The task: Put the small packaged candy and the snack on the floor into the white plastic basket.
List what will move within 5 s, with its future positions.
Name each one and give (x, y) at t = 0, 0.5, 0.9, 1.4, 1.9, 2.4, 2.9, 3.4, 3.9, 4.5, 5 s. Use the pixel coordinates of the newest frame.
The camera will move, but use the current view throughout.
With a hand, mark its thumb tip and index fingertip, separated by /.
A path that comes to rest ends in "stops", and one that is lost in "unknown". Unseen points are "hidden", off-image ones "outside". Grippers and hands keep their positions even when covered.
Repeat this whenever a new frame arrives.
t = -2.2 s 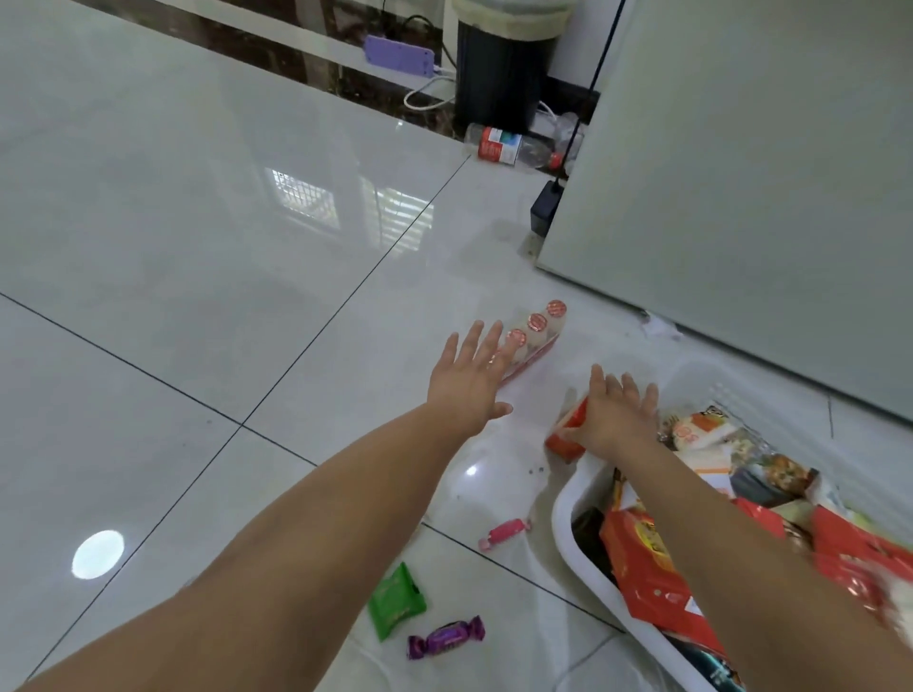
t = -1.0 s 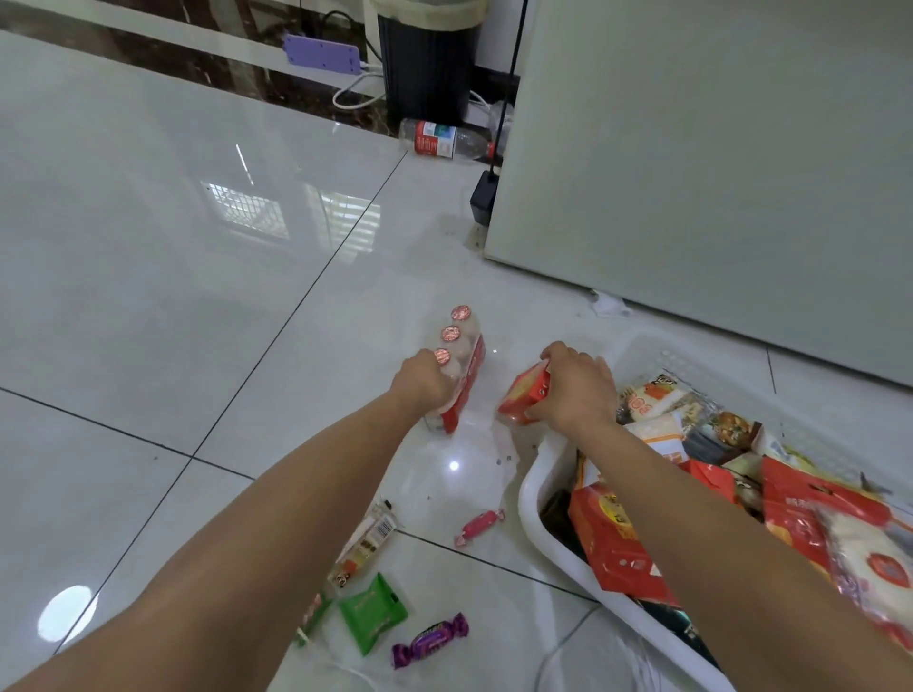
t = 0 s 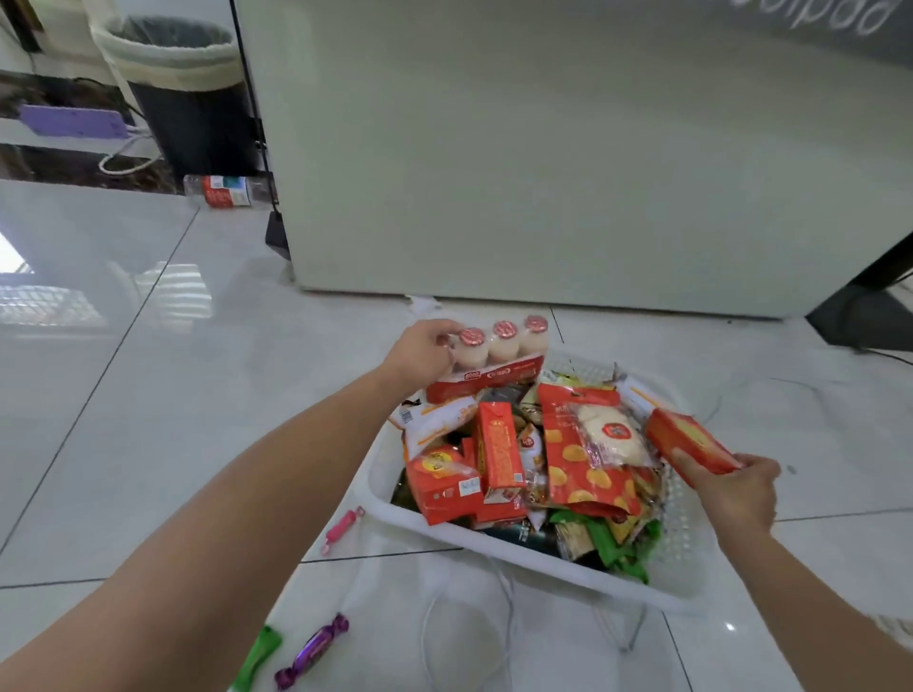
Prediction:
red-wrapped pack of yogurt drink bottles: (492, 361) (466, 370) stops
red snack box: (692, 447) (656, 488) (656, 482) stops
left hand: (441, 354)/(466, 333) (417, 359)/(394, 321) (353, 291)/(334, 228) outside unknown
right hand: (678, 454)/(735, 464) (651, 400)/(671, 411) (536, 300)/(552, 283) outside/(609, 50) unknown

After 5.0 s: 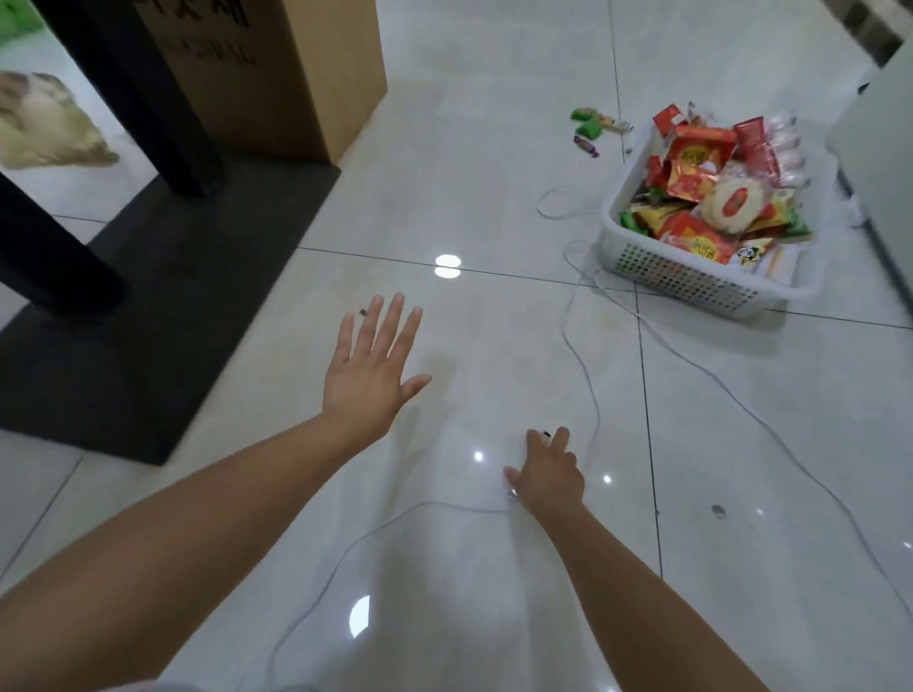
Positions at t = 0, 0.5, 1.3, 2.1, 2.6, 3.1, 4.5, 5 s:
small clear-wrapped snack bar: (539, 451) (766, 200) hidden outside (756, 154) stops
pink wrapped candy: (643, 139) (643, 139) (643, 139) (643, 139) (643, 139) hidden (614, 141) (598, 133)
purple wrapped candy: (586, 146) (586, 146) (586, 146) (586, 146) (586, 146) (586, 146) (586, 146) (570, 126)
plain green candy packet: (589, 130) (589, 130) (589, 130) (589, 130) (589, 130) (589, 130) (562, 107) (560, 112)
green snack packet with pink picture: (583, 114) (583, 114) (583, 114) (583, 114) (583, 114) (583, 114) (571, 96) (568, 106)
left hand: (429, 367)/(411, 300) (556, 44)/outside unknown
right hand: (514, 463)/(532, 429) (792, 217)/(806, 185) unknown

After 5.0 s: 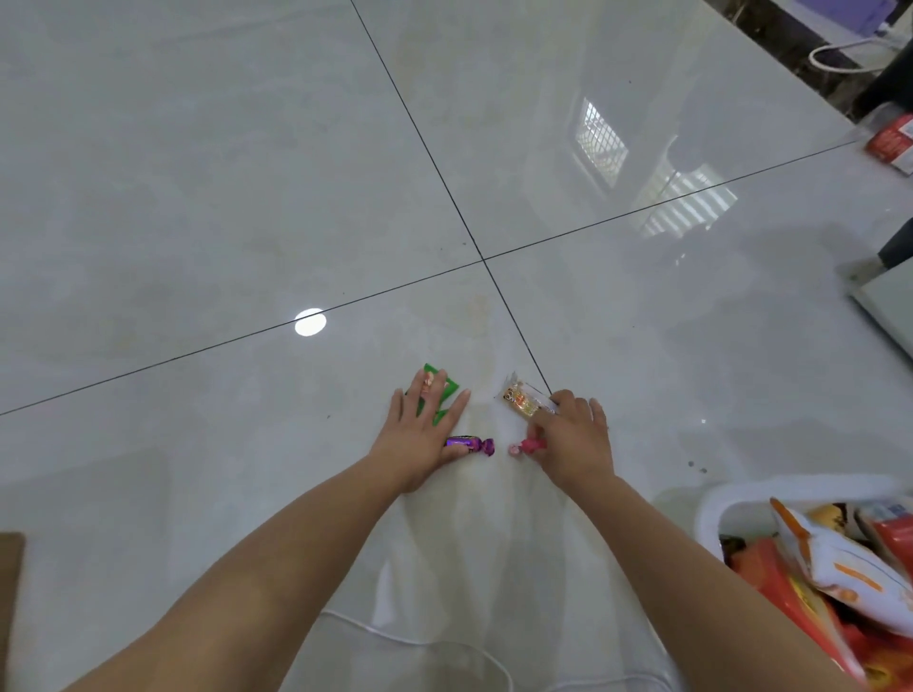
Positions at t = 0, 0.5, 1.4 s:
clear-wrapped snack bar with orange print: (525, 399) (552, 426) outside
pink wrapped candy: (529, 447) (533, 476) outside
purple wrapped candy: (468, 445) (462, 450) outside
plain green candy packet: (432, 414) (437, 450) outside
left hand: (471, 444)/(461, 387) (405, 507)/(432, 469) outside
right hand: (525, 438)/(532, 434) (521, 474)/(536, 469) outside

